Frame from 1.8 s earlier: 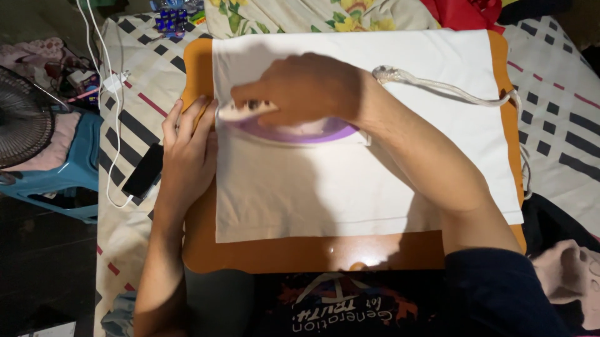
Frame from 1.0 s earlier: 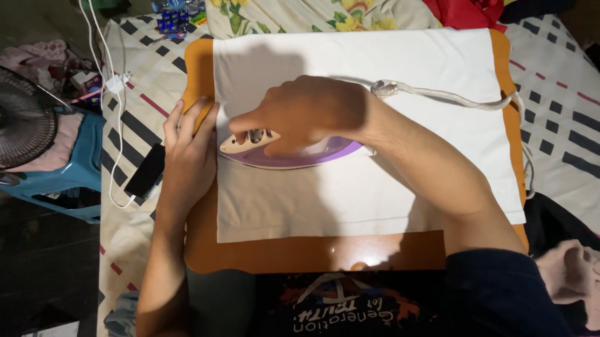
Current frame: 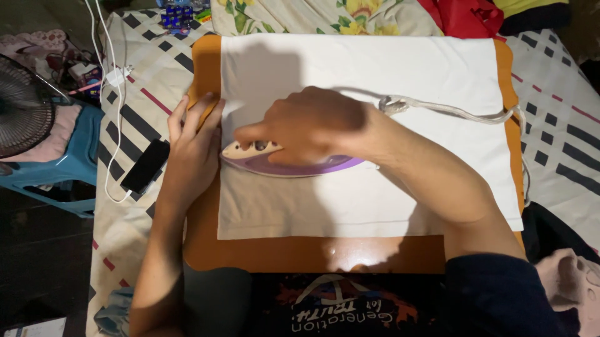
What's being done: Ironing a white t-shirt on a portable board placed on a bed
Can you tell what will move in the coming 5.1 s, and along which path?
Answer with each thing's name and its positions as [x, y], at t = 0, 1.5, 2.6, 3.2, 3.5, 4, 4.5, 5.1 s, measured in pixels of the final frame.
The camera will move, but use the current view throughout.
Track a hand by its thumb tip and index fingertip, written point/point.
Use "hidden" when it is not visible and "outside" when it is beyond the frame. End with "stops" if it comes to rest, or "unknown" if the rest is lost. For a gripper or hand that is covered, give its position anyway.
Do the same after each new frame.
purple and white clothes iron: [304, 150] [294, 185] [307, 171] [301, 170] [300, 174] [304, 173] [318, 155] [325, 133]
left hand: [212, 128]/[223, 104] [207, 129]/[220, 103] [229, 136]/[223, 101] [227, 136]/[223, 101] stops
right hand: [271, 153]/[247, 145] [271, 217]/[228, 221] [284, 207]/[252, 203] [261, 203]/[244, 191] [271, 206]/[239, 200] [276, 202]/[245, 196] [300, 168]/[272, 158] [303, 133]/[279, 118]

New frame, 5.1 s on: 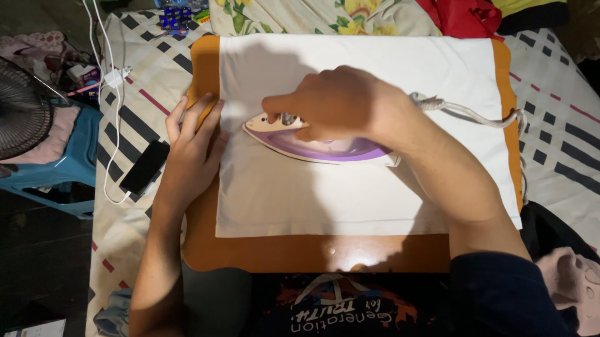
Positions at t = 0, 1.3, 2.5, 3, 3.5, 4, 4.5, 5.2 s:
purple and white clothes iron: [323, 133] [293, 174] [325, 194] [359, 200] [363, 202] [335, 188] [354, 196] [314, 153]
left hand: [223, 134]/[223, 105] [216, 131]/[220, 102] [229, 142]/[218, 109] [240, 184]/[247, 159] [273, 226]/[254, 171] [271, 227]/[243, 169] [281, 229]/[242, 166] [282, 231]/[234, 167]
right hand: [301, 133]/[277, 119] [263, 197]/[221, 189] [307, 211]/[278, 211] [354, 190]/[303, 197] [379, 206]/[308, 196] [330, 191]/[269, 198] [358, 202]/[296, 203] [288, 150]/[251, 142]

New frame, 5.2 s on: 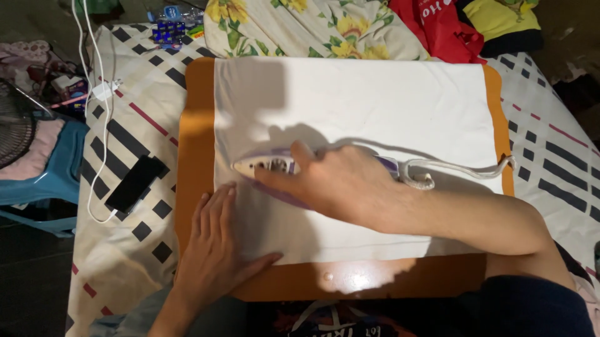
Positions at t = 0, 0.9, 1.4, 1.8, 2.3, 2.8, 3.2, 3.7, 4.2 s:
purple and white clothes iron: [317, 178] [320, 159] [339, 189] [336, 185] [299, 119] [320, 168] [312, 158] [291, 94] [325, 145]
left hand: [281, 255]/[233, 190] [280, 256]/[239, 192] [280, 250]/[246, 198] [286, 244]/[247, 193] stops
right hand: [290, 175]/[253, 167] [274, 147]/[252, 132] [315, 185]/[274, 181] [325, 173]/[279, 167] [272, 100]/[254, 84] [296, 153]/[258, 147] [258, 147]/[255, 140] [268, 66]/[254, 57] [285, 135]/[272, 117]

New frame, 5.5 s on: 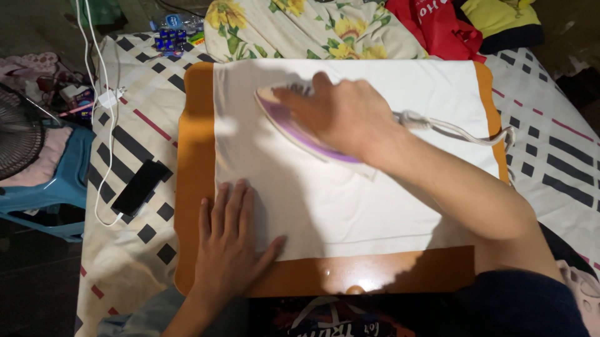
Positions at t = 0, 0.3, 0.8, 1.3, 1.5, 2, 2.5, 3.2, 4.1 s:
purple and white clothes iron: [324, 128] [330, 143] [320, 91] [328, 131] [329, 138] [322, 96] [330, 118] [328, 95] [337, 162]
right hand: [273, 105]/[277, 99] [293, 125]/[278, 108] [292, 59]/[286, 44] [287, 110]/[281, 96] [293, 125]/[279, 104] [293, 65]/[282, 50] [289, 99]/[276, 81] [297, 64]/[292, 53] [306, 152]/[280, 142]

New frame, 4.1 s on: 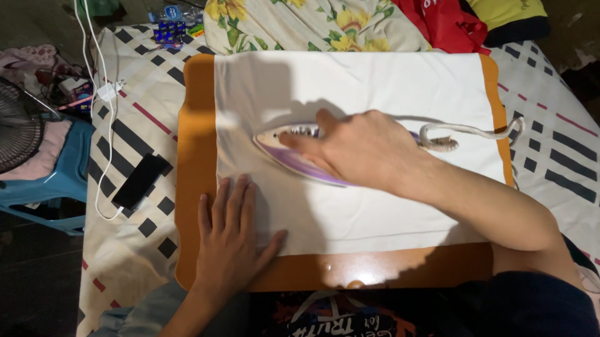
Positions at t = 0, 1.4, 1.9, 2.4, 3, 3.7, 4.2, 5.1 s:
purple and white clothes iron: [337, 156] [341, 178] [356, 141] [339, 178] [341, 173] [339, 177] [339, 194] [344, 212]
left hand: [284, 233]/[250, 186] [284, 233]/[248, 187] [283, 232]/[249, 184] [268, 226]/[245, 185] [270, 228]/[245, 184] [267, 230]/[246, 186] [260, 235]/[246, 185] [265, 231]/[247, 187]
right hand: [307, 145]/[280, 135] [339, 162]/[281, 163] [320, 132]/[308, 107] [328, 170]/[276, 164] [308, 169]/[278, 154] [323, 167]/[270, 164] [314, 197]/[277, 190] [323, 224]/[290, 221]

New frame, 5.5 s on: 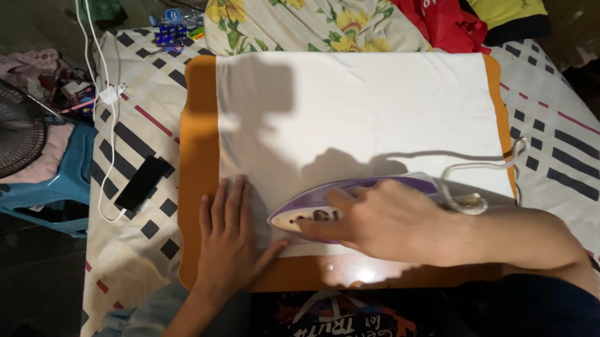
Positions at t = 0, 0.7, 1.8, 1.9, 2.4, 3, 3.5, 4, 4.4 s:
purple and white clothes iron: [356, 212] [405, 210] [390, 199] [393, 208] [388, 198] [391, 196] [407, 188] [387, 165] [355, 121]
left hand: [291, 241]/[246, 185] [326, 283]/[324, 245] [332, 290]/[342, 248] [331, 290]/[342, 250] [333, 289]/[342, 246] [332, 289]/[341, 245] [332, 290]/[336, 243] [328, 287]/[334, 240] [327, 286]/[334, 239]
right hand: [350, 222]/[298, 225] [402, 224]/[349, 208] [401, 193]/[331, 198] [398, 211]/[331, 222] [366, 203]/[340, 190] [373, 194]/[337, 187] [388, 195]/[350, 189] [355, 158]/[343, 142] [323, 101]/[313, 84]

